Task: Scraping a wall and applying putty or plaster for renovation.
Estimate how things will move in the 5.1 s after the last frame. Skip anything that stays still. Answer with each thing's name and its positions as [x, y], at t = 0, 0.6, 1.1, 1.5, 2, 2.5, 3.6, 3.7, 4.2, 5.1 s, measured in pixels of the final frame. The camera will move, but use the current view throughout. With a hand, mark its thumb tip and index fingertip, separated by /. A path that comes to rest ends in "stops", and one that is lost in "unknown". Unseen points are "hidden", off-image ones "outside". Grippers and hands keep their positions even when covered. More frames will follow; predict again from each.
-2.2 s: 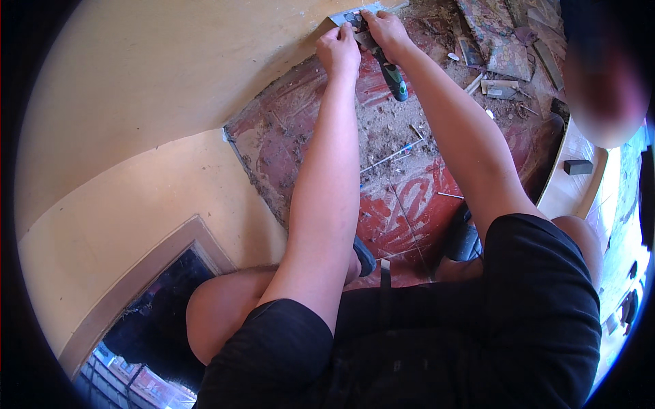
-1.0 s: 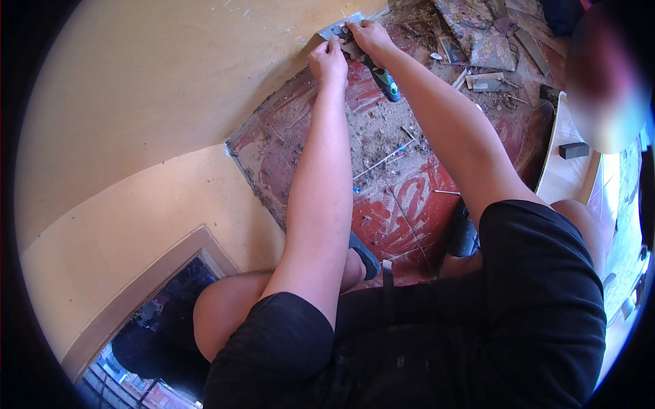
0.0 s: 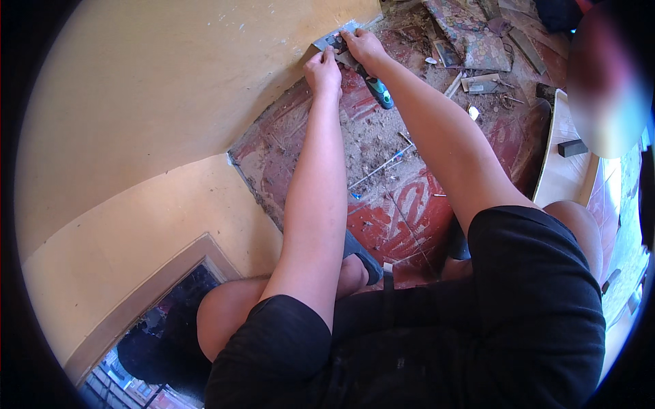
metal scraper with green and black handle: [356, 65] [353, 68] [351, 67] [355, 69] [378, 69] [405, 66] [365, 83] [360, 84] [345, 79] [334, 83]
left hand: [333, 45]/[338, 50] [326, 49]/[330, 54] [327, 48]/[331, 53] [327, 48]/[332, 52] [325, 64]/[341, 67] [372, 93]/[359, 103] [343, 63]/[323, 68] [331, 67]/[327, 79] [319, 72]/[324, 75] [320, 73]/[328, 78]
right hand: [345, 31]/[354, 40] [339, 33]/[346, 43] [338, 32]/[349, 39] [339, 32]/[349, 40] [356, 39]/[367, 49] [400, 29]/[395, 38] [354, 63]/[357, 65] [344, 57]/[348, 59] [336, 50]/[348, 54] [331, 50]/[342, 55]

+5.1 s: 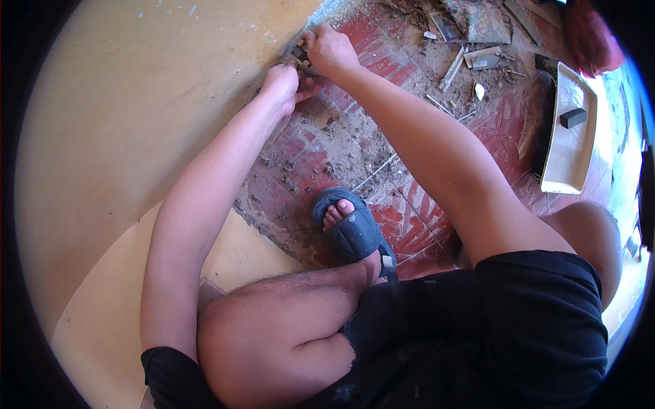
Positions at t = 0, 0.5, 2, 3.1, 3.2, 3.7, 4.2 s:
metal scraper with green and black handle: [315, 72] [320, 72] [569, 139] [573, 189] [576, 192] [572, 197] [573, 108]
left hand: [297, 62]/[307, 66] [293, 60]/[302, 64] [509, 164]/[492, 152] [429, 136]/[410, 132] [420, 136]/[402, 133] [403, 128]/[385, 125] [399, 113]/[387, 126]
right hand: [307, 32]/[320, 37] [305, 30]/[315, 34] [554, 116]/[552, 125] [574, 169]/[570, 177] [577, 174]/[573, 183] [574, 176]/[569, 185] [564, 63]/[551, 56]

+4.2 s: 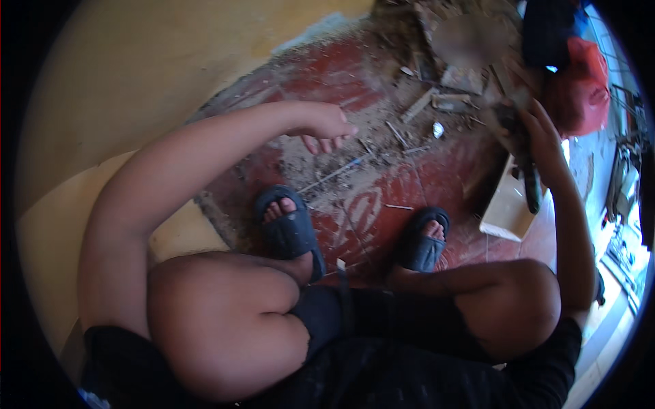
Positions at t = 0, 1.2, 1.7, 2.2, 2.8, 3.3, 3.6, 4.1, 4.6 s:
metal scraper with green and black handle: [520, 153] [304, 75] [305, 75] [304, 77] [302, 77] [303, 74] [305, 75] [304, 76] [299, 76]
left hand: [355, 129]/[342, 139] [283, 59]/[291, 66] [282, 58]/[289, 65] [281, 60]/[288, 68] [282, 61]/[290, 68] [280, 60]/[287, 66] [283, 68]/[295, 69] [277, 66]/[286, 67] [278, 58]/[286, 66]
right hand: [520, 114]/[510, 106] [308, 42]/[316, 47] [308, 40]/[315, 45] stops

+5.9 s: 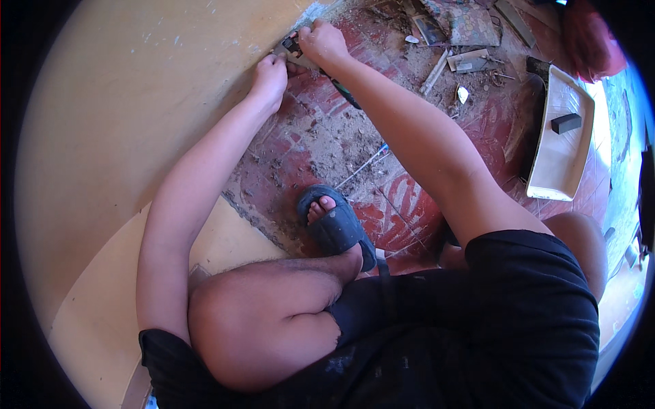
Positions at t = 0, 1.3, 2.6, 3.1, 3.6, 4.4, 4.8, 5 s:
metal scraper with green and black handle: [315, 66] [314, 68] [310, 69] [313, 64] [311, 68] [348, 54] [378, 35] [408, 61]
left hand: [285, 53]/[292, 60] [281, 52]/[290, 58] [275, 53]/[282, 60] [277, 48]/[284, 57] [279, 52]/[285, 61] [301, 30]/[305, 38] [303, 24]/[307, 36] [310, 22]/[323, 37]
right hand: [304, 29]/[313, 32] [304, 27]/[311, 30] [304, 27]/[306, 34] [306, 27]/[305, 34] [308, 29]/[309, 35] [338, 54]/[340, 45] [372, 37]/[368, 32] [403, 65]/[396, 58]

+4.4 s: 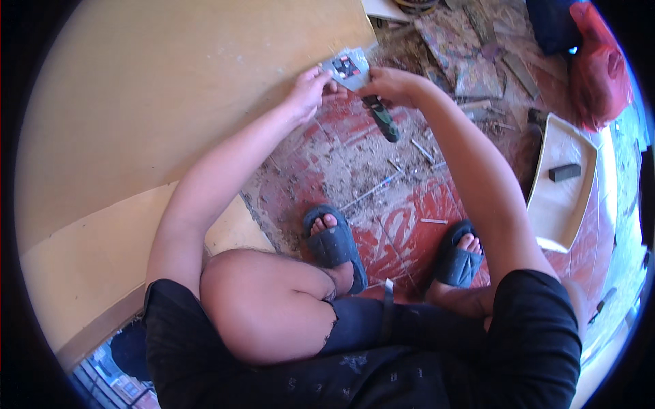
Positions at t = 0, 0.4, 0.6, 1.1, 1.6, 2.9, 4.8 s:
metal scraper with green and black handle: [365, 95] [388, 81] [408, 105] [406, 129] [400, 122] [336, 98] [334, 104]
left hand: [331, 70]/[333, 77] [331, 65]/[333, 75] [337, 64]/[346, 78] [345, 70]/[348, 75] [329, 86]/[336, 88] [298, 124]/[300, 118] [307, 85]/[313, 89]
right hand: [356, 93]/[360, 86] [380, 82]/[380, 78] [403, 107]/[400, 102] [400, 138]/[393, 133] [392, 131]/[383, 127] [332, 101]/[338, 105] [331, 95]/[342, 95]

